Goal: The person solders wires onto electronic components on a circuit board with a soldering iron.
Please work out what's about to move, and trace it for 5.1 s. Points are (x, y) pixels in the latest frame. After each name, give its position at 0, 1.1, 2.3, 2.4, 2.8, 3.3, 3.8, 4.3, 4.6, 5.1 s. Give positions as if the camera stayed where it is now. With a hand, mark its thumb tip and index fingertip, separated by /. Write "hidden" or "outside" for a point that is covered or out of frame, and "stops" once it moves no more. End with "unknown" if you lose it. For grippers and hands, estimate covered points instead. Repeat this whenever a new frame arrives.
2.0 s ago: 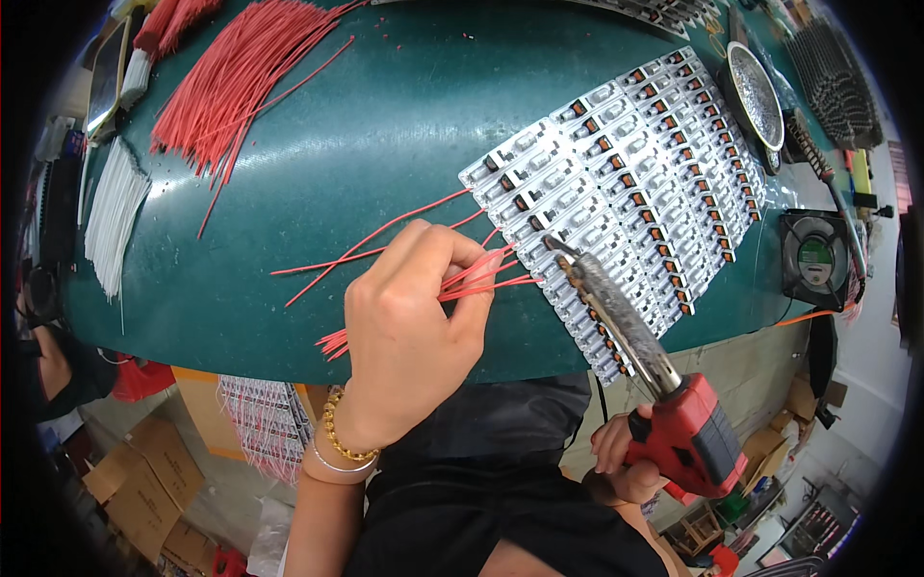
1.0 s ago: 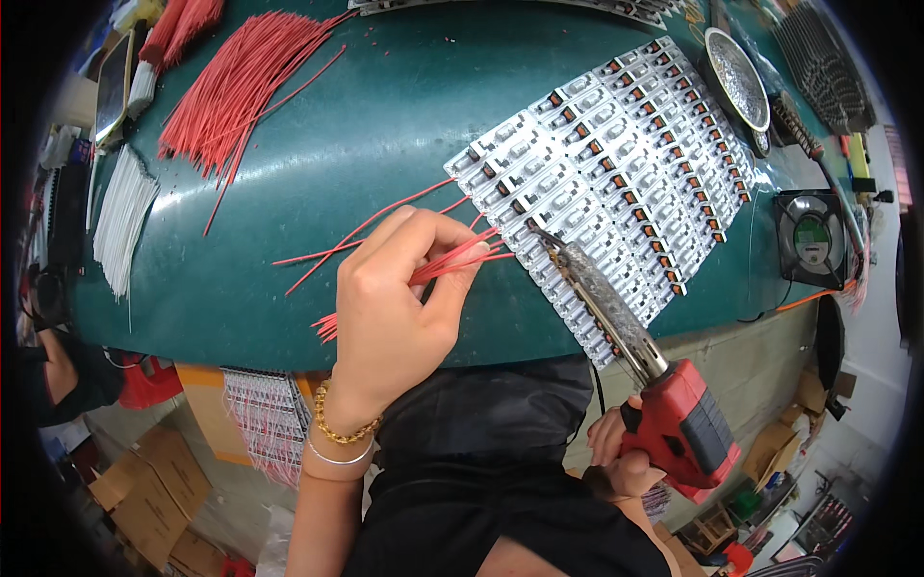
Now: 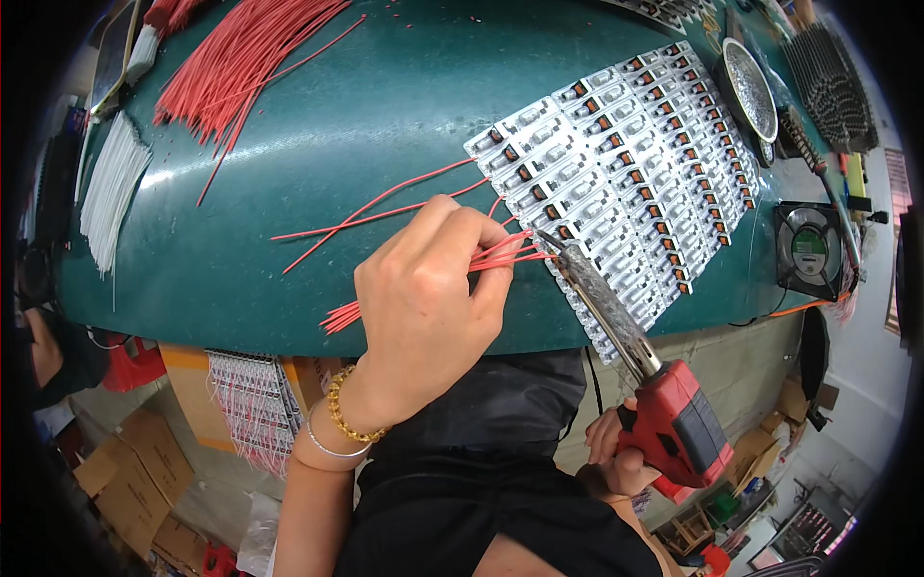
red soldering gun: (660, 389) (824, 244) (671, 408) (666, 407) (669, 418) (670, 417) (655, 410) (668, 408) (685, 416) (649, 415)
bunch of red wires: (433, 277) (396, 253) (451, 298) (449, 298) (457, 320) (457, 316) (455, 310) (453, 307) (453, 317) (454, 323)
left hand: (490, 249)/(483, 244) (436, 231)/(442, 229) (511, 260)/(505, 263) (508, 263)/(503, 264) (526, 286)/(517, 286) (525, 285)/(516, 286) (522, 282)/(515, 284) (539, 289)/(524, 279) (526, 307)/(525, 308) (533, 305)/(530, 312)
right hand: (616, 468)/(628, 394) (803, 241)/(791, 247) (635, 481)/(642, 408) (639, 482)/(642, 407) (637, 480)/(633, 427) (634, 461)/(629, 444) (597, 449)/(598, 431) (638, 478)/(634, 400) (659, 485)/(649, 406) (620, 460)/(608, 449)

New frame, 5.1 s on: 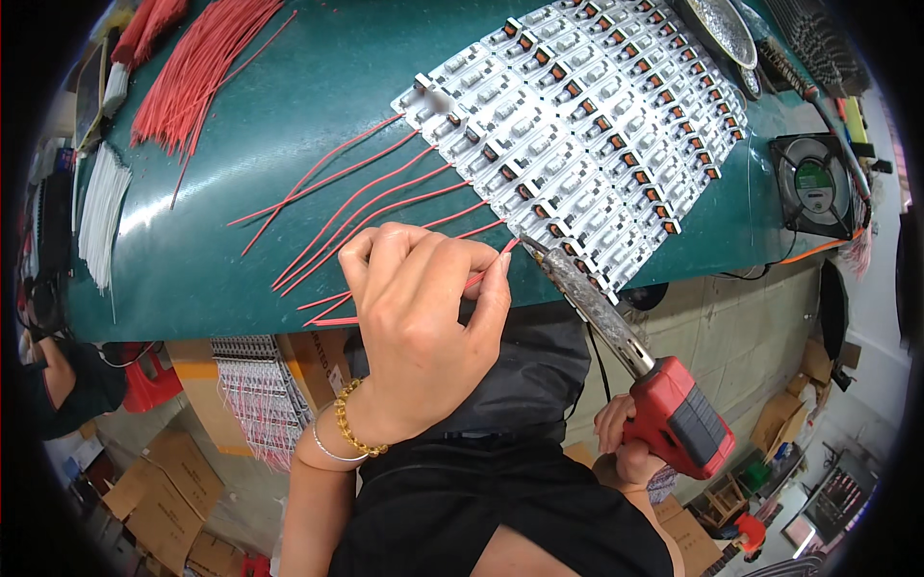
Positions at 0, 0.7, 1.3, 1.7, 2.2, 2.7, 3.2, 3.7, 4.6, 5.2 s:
red soldering gun: (655, 382) (680, 398) (666, 404) (675, 398) (653, 406) (686, 396) (711, 329) (706, 317) (697, 406) (672, 418)
bunch of red wires: (416, 294) (422, 309) (422, 309) (423, 310) (430, 323) (432, 314) (429, 285) stops
left hand: (491, 264)/(485, 270) (501, 270)/(496, 273) (501, 269)/(491, 271) (499, 271)/(489, 274) (516, 288)/(510, 290) (516, 282)/(510, 284) (257, 103)/(235, 80) (219, 19)/(211, 29) (504, 312)/(493, 321) (509, 315)/(498, 327)
right hand: (625, 435)/(613, 424) (658, 472)/(637, 410) (612, 445)/(613, 435) (663, 465)/(626, 428) (624, 457)/(619, 439) (662, 473)/(645, 400) (703, 399)/(685, 336) (696, 382)/(678, 326) (679, 483)/(665, 391) (635, 455)/(627, 458)

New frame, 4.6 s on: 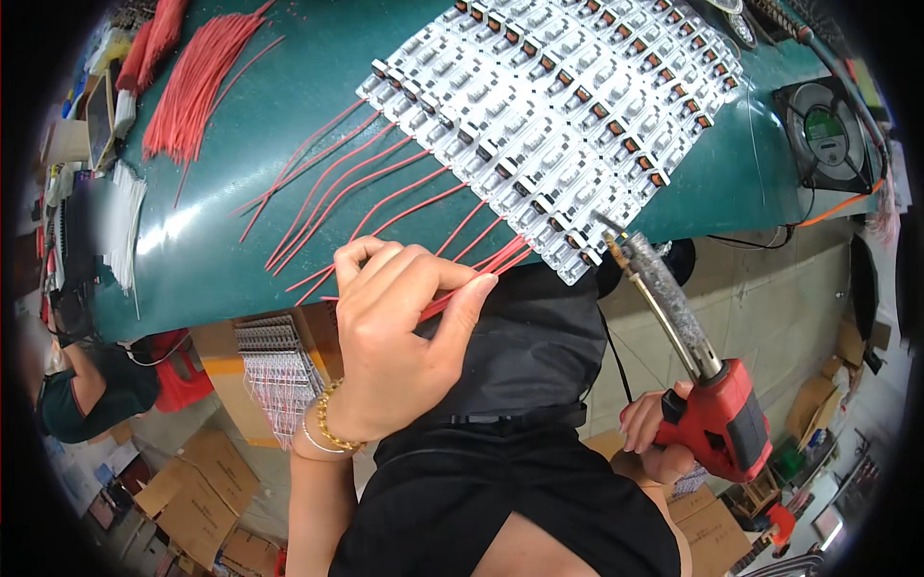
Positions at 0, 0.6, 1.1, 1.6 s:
red soldering gun: (710, 385) (686, 399) (704, 402) (681, 403)
small bunch of red wires: (448, 299) (467, 298) (469, 306) (483, 315)
left hand: (480, 280)/(466, 288) (486, 283)/(473, 295) (492, 290)/(481, 302) (510, 296)/(499, 304)
right hand: (688, 474)/(676, 369) (644, 440)/(638, 444) (683, 484)/(668, 392) (646, 464)/(659, 434)

